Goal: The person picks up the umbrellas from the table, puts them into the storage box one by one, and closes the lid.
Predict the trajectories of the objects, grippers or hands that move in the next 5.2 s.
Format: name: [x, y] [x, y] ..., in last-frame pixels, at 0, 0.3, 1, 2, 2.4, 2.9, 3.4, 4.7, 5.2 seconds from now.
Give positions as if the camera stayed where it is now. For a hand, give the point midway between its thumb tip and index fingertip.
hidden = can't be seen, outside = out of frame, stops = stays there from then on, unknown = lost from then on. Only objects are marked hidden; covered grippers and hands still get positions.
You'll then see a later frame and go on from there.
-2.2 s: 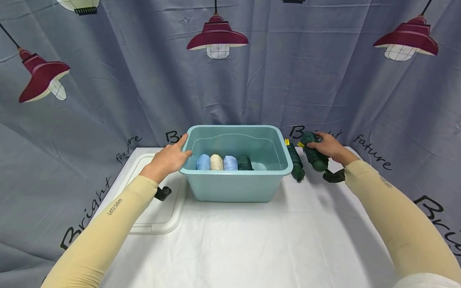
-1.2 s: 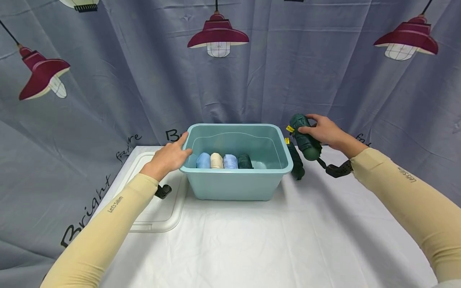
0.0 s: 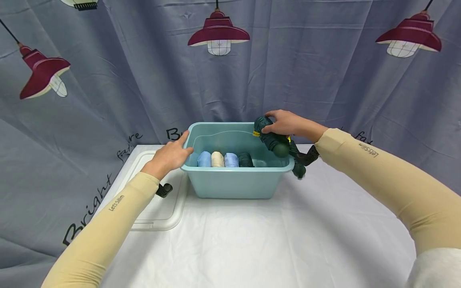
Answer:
dark green folded umbrella: [272, 137] [266, 141] [263, 153] [260, 161] stops
right hand: [269, 122] [263, 128] [259, 148] [261, 159] [261, 158] [259, 153] [256, 143] [287, 124] [299, 124]

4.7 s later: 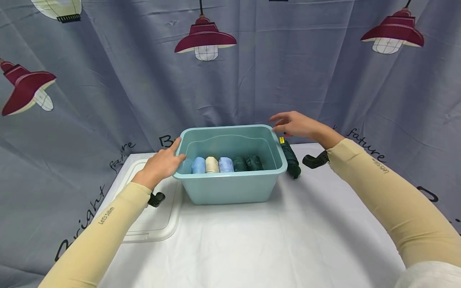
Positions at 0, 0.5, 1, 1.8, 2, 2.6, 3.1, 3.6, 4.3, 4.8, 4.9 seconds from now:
dark green folded umbrella: [290, 158] [290, 158] [290, 158] [290, 158] [290, 158] [295, 160] [294, 160] [294, 159] [294, 157] [292, 148] [293, 146]
right hand: [277, 126] [289, 124] [295, 131] [296, 140] [296, 143] [293, 148] [292, 150] [294, 148] [297, 145] [299, 133] [299, 130]

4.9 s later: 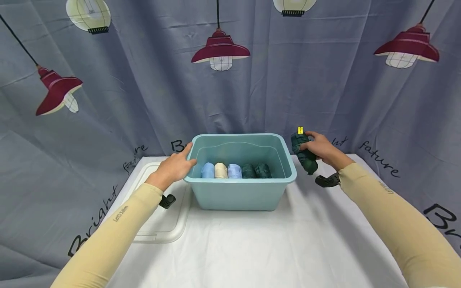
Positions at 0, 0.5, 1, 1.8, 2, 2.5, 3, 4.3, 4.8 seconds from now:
dark green folded umbrella: [304, 153] [298, 143] [283, 143] [255, 158] [252, 159] [245, 165] stops
right hand: [309, 140] [302, 128] [283, 128] [255, 145] [251, 147] [244, 159] [243, 164] [249, 158] [252, 154]

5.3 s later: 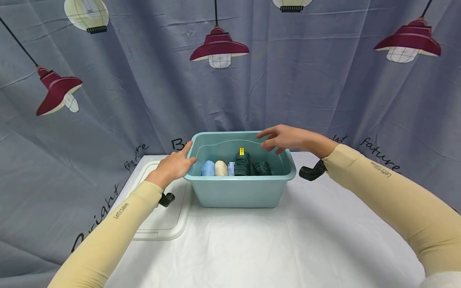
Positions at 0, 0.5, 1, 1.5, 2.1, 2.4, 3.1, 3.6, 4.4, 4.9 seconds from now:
white box lid with gray handle: [156, 199] [156, 199] [156, 199] [156, 199] [156, 199] [156, 199] [156, 199] [156, 199] [157, 198] [153, 188]
left hand: [198, 148] [198, 148] [199, 148] [199, 149] [200, 149] [198, 144] [174, 161] [170, 182] [165, 189] [161, 178]
right hand: [264, 142] [280, 137] [288, 141] [286, 143] stops

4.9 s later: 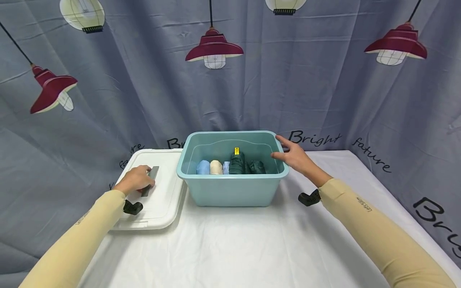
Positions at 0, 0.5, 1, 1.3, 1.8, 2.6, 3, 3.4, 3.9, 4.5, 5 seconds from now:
white box lid with gray handle: [148, 186] [140, 158] [161, 147] [178, 147] [200, 149] [221, 151] [230, 153] [232, 154] [233, 152] stops
left hand: [156, 177] [145, 148] [167, 136] [184, 135] [206, 136] [227, 140] [233, 142] [235, 145] [234, 142] [205, 155] [206, 150]
right hand: [280, 144] [280, 144] [279, 144] [279, 144] [279, 143] [283, 142] [294, 136] [283, 139] [281, 141] [279, 141] [283, 146]

